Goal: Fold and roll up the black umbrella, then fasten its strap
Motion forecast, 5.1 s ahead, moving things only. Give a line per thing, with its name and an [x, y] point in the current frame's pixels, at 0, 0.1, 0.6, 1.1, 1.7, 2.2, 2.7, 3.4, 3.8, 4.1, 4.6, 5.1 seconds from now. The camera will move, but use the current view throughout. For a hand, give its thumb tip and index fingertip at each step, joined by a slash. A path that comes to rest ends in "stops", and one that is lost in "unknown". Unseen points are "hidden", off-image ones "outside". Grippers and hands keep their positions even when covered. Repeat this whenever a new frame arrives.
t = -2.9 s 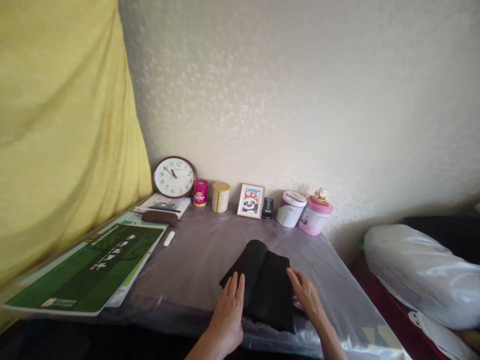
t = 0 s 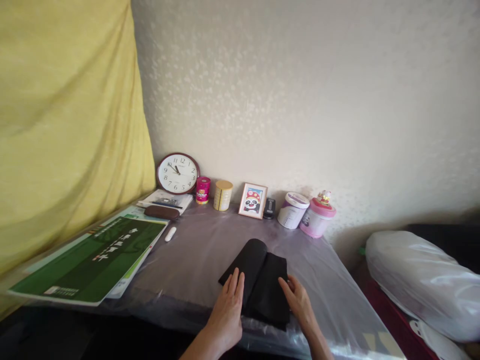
black folding umbrella: [257, 280] [257, 280] [254, 278] [251, 280] [252, 278] [253, 280] [254, 280] [254, 279] [254, 279] [253, 277] [247, 277] [246, 277]
left hand: [230, 322]/[243, 275] [230, 322]/[242, 274] [231, 323]/[239, 277] [231, 311]/[231, 284] [233, 318]/[245, 276] [231, 317]/[242, 274] [232, 313]/[242, 273] [231, 309]/[240, 271] [230, 309]/[239, 270] [229, 310]/[239, 272] [229, 312]/[236, 276] [231, 305]/[234, 283]
right hand: [280, 278]/[279, 277] [278, 274]/[277, 272] [251, 246]/[251, 246] [242, 253]/[241, 251] [239, 264]/[234, 266] [254, 239]/[249, 237] [268, 249]/[265, 244] [282, 272]/[281, 272] unknown

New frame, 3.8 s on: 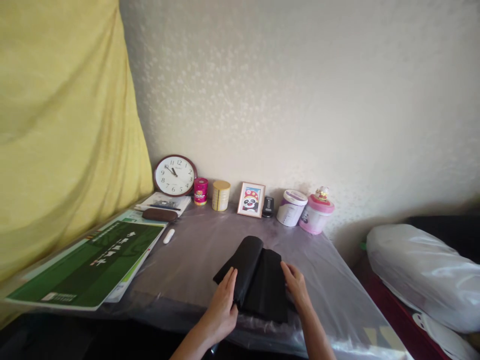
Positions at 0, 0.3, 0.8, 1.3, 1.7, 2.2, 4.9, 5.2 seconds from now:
left hand: [230, 308]/[237, 269] [228, 309]/[237, 271] [228, 311]/[235, 275] [230, 304]/[232, 282] [228, 322]/[243, 274] [227, 320]/[239, 273] [223, 304]/[229, 264] [224, 304]/[227, 266]

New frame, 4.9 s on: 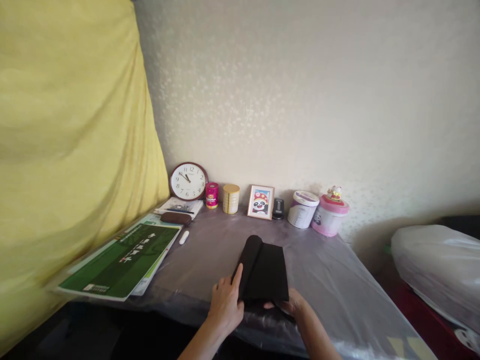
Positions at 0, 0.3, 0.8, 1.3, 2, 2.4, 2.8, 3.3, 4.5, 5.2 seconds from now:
black folding umbrella: [259, 271] [261, 275] [262, 278] [262, 279] [256, 278] [254, 278] [255, 277] [257, 280] stops
left hand: [235, 303]/[240, 265] [236, 303]/[239, 267] [237, 306]/[239, 269] [237, 306]/[239, 269] [238, 308]/[242, 278] [236, 306]/[235, 283] [235, 319]/[246, 274] [233, 318]/[248, 274] [234, 311]/[245, 271] [235, 310]/[245, 271]

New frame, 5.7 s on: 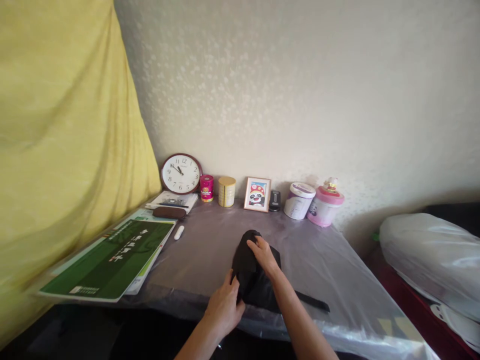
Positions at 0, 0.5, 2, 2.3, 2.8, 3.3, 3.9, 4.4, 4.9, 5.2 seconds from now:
left hand: [237, 301]/[241, 273] [234, 301]/[233, 278] [232, 305]/[241, 265] [235, 301]/[239, 264] [233, 299]/[238, 263] [233, 302]/[238, 268] [231, 298]/[228, 275] [235, 301]/[246, 268] [226, 296]/[240, 267] [227, 303]/[239, 269]
right hand: [248, 240]/[247, 239] [243, 243]/[240, 243] [268, 237]/[266, 233] [286, 259]/[282, 260] [274, 253]/[272, 258] [252, 234]/[250, 237] [241, 238]/[240, 237] [240, 253]/[234, 253] [248, 233]/[243, 230] [243, 243]/[235, 243]

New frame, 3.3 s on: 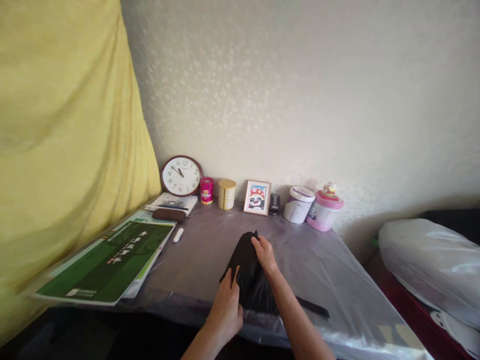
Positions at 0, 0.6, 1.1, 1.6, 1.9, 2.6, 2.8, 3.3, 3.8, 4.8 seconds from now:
left hand: [232, 307]/[237, 271] [230, 302]/[227, 279] [234, 306]/[245, 272] [225, 300]/[240, 271] [226, 308]/[238, 273] [231, 307]/[236, 268] [230, 307]/[235, 268] [231, 310]/[233, 270] [231, 306]/[232, 272] [227, 309]/[232, 271]
right hand: [252, 238]/[250, 240] [241, 242]/[239, 241] [240, 256]/[234, 257] [248, 237]/[243, 233] [243, 247]/[235, 246] [273, 258]/[271, 262] [269, 254]/[269, 261] [252, 238]/[251, 238] [238, 242]/[240, 238] [234, 255]/[227, 258]

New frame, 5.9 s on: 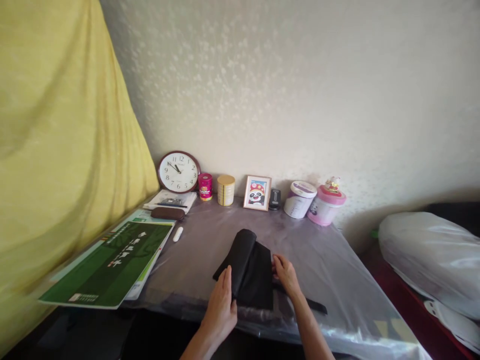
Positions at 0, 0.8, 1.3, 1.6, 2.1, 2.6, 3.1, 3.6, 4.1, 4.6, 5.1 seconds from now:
right hand: [274, 257]/[270, 257] [254, 241]/[252, 241] [240, 241]/[241, 235] [240, 240]/[243, 234] [238, 237]/[243, 232] [233, 239]/[238, 232] [230, 241]/[233, 234] [227, 254]/[220, 255] [242, 230]/[238, 228] [271, 253]/[268, 253] [268, 256]/[266, 255]

